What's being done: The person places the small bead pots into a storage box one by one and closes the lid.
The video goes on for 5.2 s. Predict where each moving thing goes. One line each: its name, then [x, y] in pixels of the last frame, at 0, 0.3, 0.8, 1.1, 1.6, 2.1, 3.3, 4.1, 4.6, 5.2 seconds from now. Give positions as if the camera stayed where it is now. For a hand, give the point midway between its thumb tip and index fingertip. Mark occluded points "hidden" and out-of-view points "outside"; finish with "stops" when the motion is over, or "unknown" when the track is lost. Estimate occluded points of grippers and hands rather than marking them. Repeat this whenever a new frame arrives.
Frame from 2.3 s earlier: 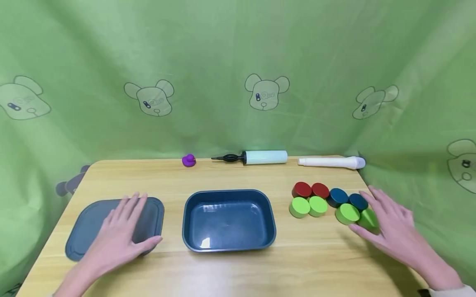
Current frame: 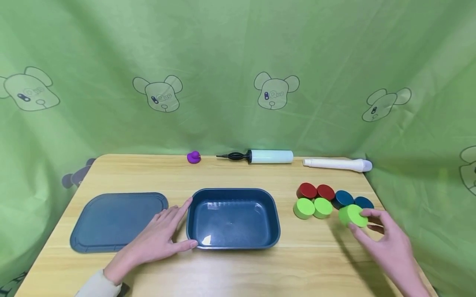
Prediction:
lime green bead pot: [356, 216] [323, 213] [284, 204] [262, 202] [232, 205] [214, 206] [206, 206] stops
right hand: [364, 218] [335, 215] [297, 207] [275, 204] [244, 205] [226, 207] [234, 202] [273, 193] [309, 198] [355, 206]

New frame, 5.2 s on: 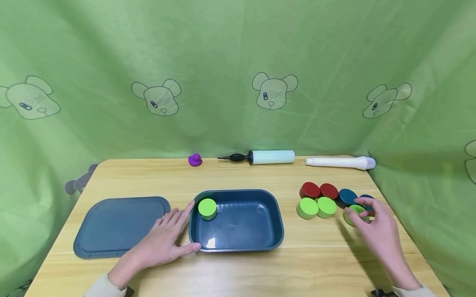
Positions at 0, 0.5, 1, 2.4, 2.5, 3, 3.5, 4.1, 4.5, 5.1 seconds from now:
lime green bead pot: [356, 214] [357, 215] [356, 215] [323, 206] [317, 205] [286, 203] [260, 203] [238, 205] [234, 208] [228, 207]
right hand: [359, 204] [366, 213] [364, 211] [335, 204] [328, 203] [298, 202] [273, 205] [250, 207] [246, 209] [243, 210]

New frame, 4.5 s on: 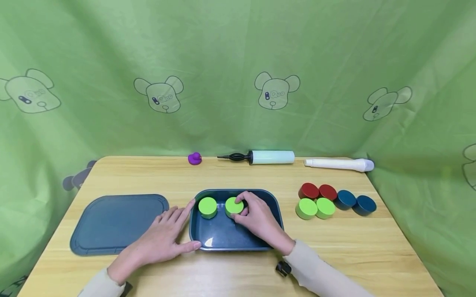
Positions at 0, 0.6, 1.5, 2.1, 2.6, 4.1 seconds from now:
right hand: [245, 209] [243, 209] [267, 201] [304, 199] [327, 203] [331, 207]

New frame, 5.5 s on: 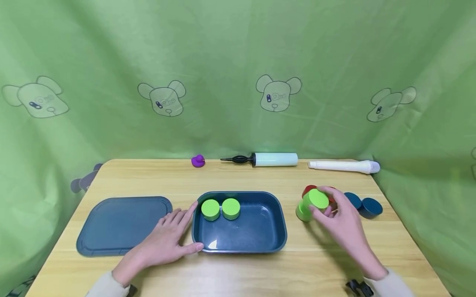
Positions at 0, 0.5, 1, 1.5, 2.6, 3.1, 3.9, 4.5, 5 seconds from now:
lime green bead pot: [316, 200] [297, 199] [274, 198] [255, 204] [246, 208] stops
right hand: [323, 196] [304, 198] [282, 196] [264, 202] [259, 211] [264, 208] [292, 203] [314, 204] [318, 210]

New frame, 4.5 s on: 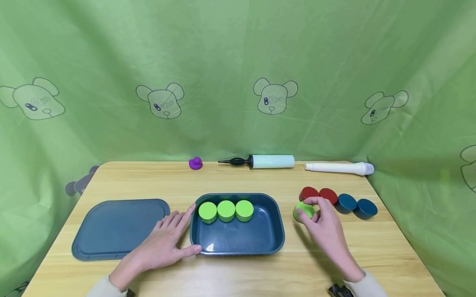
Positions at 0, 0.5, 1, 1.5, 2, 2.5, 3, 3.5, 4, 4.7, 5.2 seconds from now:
lime green bead pot: [303, 212] [304, 212] [303, 212] [298, 210] [280, 207] [266, 211] [262, 214] stops
right hand: [311, 205] [315, 211] [312, 212] [308, 210] [291, 208] [278, 214] [274, 218] [276, 215] [277, 211] [297, 203] [312, 202]

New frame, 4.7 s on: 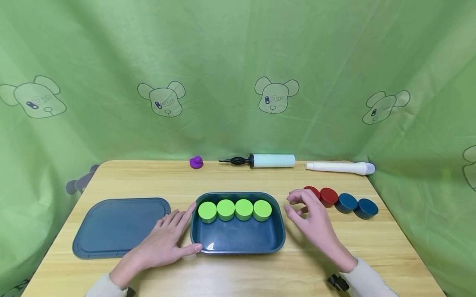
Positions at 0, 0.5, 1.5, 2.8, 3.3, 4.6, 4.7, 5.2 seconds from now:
dark blue bead pot: [367, 209] [367, 209] [366, 209] [366, 209] [373, 210] [299, 212] [293, 213] [268, 217]
right hand: [298, 202] [313, 201] [364, 206] [372, 208] [379, 208] [309, 213] [302, 213] [276, 219]

